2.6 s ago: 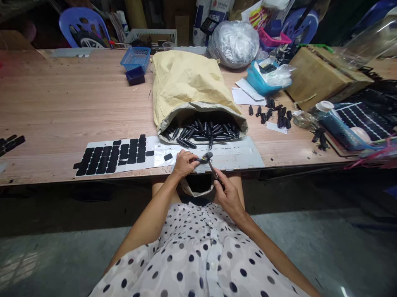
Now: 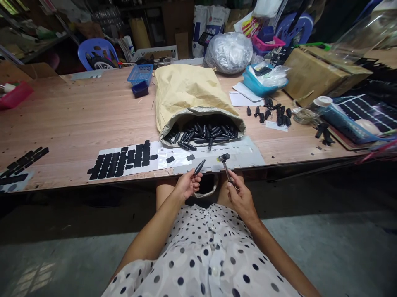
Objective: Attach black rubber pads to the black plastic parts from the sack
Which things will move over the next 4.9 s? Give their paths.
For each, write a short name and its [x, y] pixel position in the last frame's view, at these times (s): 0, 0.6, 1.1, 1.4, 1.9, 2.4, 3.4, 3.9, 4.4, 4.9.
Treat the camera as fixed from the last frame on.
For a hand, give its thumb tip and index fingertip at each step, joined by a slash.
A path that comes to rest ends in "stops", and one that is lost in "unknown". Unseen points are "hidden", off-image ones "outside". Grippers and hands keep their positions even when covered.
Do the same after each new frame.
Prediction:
small hammer: [228, 171] [217, 167] [210, 167] [210, 166] [210, 169] [209, 170] [224, 167] stops
black plastic part: [199, 167] [198, 160] [197, 160] [197, 161] [200, 161] [202, 162] [202, 161] [192, 155] [193, 160] [199, 161]
left hand: [195, 168]/[199, 175] [192, 155]/[192, 167] [192, 159]/[194, 160] [196, 164]/[197, 162] [200, 164]/[200, 162] [201, 164]/[201, 162] [192, 161]/[198, 155] [196, 152]/[191, 153] [194, 156]/[190, 157] [196, 159]/[195, 157]
right hand: [228, 185]/[226, 170] [218, 178]/[214, 166] [212, 176]/[207, 165] [213, 175]/[207, 164] [214, 179]/[207, 168] [215, 180]/[207, 168] [225, 178]/[220, 165] stops

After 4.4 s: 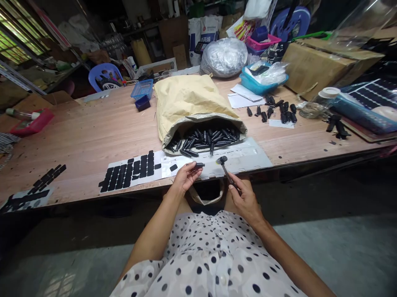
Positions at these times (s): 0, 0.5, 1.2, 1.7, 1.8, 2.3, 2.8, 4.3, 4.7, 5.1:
small hammer: [228, 173] [230, 174] [233, 174] [233, 175] [233, 175] [226, 174] [229, 175] [243, 172] [238, 174] [231, 172]
black plastic part: [197, 166] [202, 166] [207, 167] [206, 167] [206, 165] [209, 166] [209, 166] [207, 167] [207, 168] [210, 164]
left hand: [197, 162]/[193, 164] [199, 165]/[199, 163] [208, 168]/[204, 165] [206, 171]/[205, 161] [207, 170]/[205, 160] [204, 169]/[213, 161] [210, 169]/[210, 163] [208, 162]/[209, 165] [212, 168]/[209, 166] [212, 167]/[213, 164]
right hand: [229, 185]/[225, 173] [231, 185]/[226, 172] [234, 185]/[230, 172] [234, 185]/[230, 173] [234, 185]/[230, 173] [228, 184]/[223, 172] [230, 185]/[225, 172] [241, 184]/[241, 169] [238, 186]/[237, 171] [233, 184]/[229, 172]

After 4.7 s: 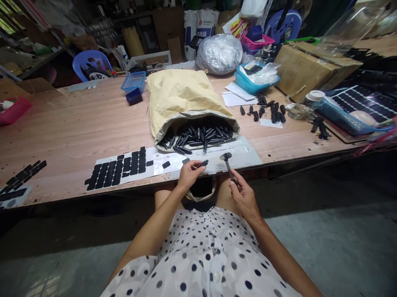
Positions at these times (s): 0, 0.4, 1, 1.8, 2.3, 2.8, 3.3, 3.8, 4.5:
small hammer: [230, 171] [223, 169] [213, 169] [244, 153] [252, 151] [250, 152] [247, 153] [252, 152] [216, 169]
black plastic part: [200, 165] [203, 161] [203, 161] [216, 174] hidden hidden hidden hidden hidden
black plastic part: hidden hidden hidden hidden hidden hidden [183, 152] [207, 162] [208, 161]
left hand: [205, 165]/[202, 163] [205, 165]/[206, 161] [205, 165]/[205, 163] [216, 178]/[216, 175] [210, 193]/[209, 187] [176, 155]/[182, 146] [180, 154]/[182, 154] [206, 167]/[205, 162] [207, 165]/[207, 162]
right hand: [229, 183]/[229, 168] [225, 181]/[221, 169] [217, 180]/[210, 168] [247, 163]/[244, 154] [253, 160]/[250, 152] [252, 160]/[248, 153] [249, 160]/[245, 152] [251, 162]/[248, 153] [221, 180]/[214, 169]

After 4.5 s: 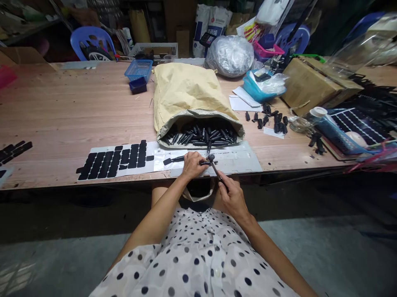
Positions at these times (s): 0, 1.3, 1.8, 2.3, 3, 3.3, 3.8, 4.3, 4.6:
small hammer: [216, 171] [219, 173] [220, 170] [221, 173] [227, 173] [230, 173] [233, 173] [229, 173] [227, 172]
black plastic part: [207, 163] [204, 164] [206, 164] [207, 165] [207, 164] [205, 164] [205, 160] [198, 161] [198, 162]
left hand: [206, 166]/[206, 163] [202, 164]/[204, 165] [203, 165]/[205, 165] [203, 166]/[206, 167] [201, 163]/[202, 165] [199, 160]/[201, 165] [208, 162]/[207, 162] [199, 159]/[198, 158] [199, 161]/[199, 161]

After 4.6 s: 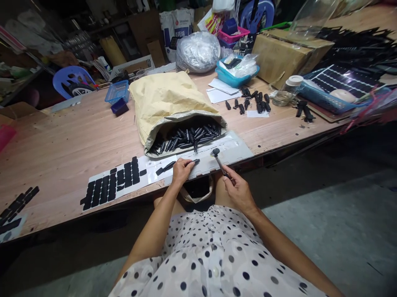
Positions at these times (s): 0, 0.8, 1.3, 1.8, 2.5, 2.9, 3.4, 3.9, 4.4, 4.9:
small hammer: [221, 166] [210, 166] [207, 165] [228, 152] [244, 151] [245, 151] [243, 151] [213, 168] [211, 167] [241, 144]
black plastic part: [168, 167] [168, 167] [168, 167] [168, 167] [168, 167] [168, 167] [193, 165] [198, 164] stops
left hand: [193, 162]/[194, 162] [194, 162]/[197, 162] [195, 163]/[198, 162] [194, 165]/[197, 161] [203, 181]/[204, 178] [189, 181]/[192, 179] [191, 168]/[193, 165] [201, 165]/[200, 164] stops
right hand: [223, 177]/[219, 166] [214, 176]/[207, 165] [212, 176]/[204, 165] [230, 163]/[225, 152] [243, 161]/[241, 152] [243, 162]/[242, 152] [243, 162]/[243, 151] [218, 178]/[213, 167] [217, 178]/[209, 167] [244, 153]/[240, 144]

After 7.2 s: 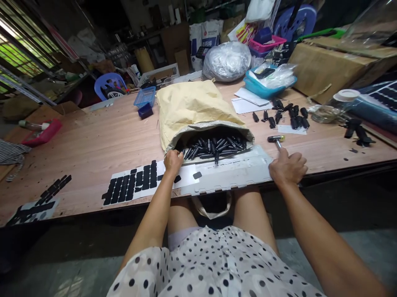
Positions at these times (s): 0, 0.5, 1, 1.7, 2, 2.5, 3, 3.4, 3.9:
small hammer: [280, 151] [278, 151] [277, 154] [225, 183] [230, 183] [274, 154] stops
black plastic part: hidden [208, 172] [212, 173] [213, 175] [214, 175] [211, 174] [216, 199] hidden hidden
left hand: [180, 154]/[180, 156] [205, 173]/[205, 170] [212, 176]/[212, 174] [215, 176]/[215, 175] [213, 176]/[214, 175] [211, 176]/[210, 174] [214, 198]/[215, 195] [212, 191]/[214, 184] [185, 152]/[186, 154]
right hand: [276, 158]/[277, 152] [276, 158]/[276, 152] [272, 164]/[272, 153] [232, 191]/[222, 180] [236, 189]/[227, 178] [276, 157]/[273, 152] [272, 154]/[271, 151] stops

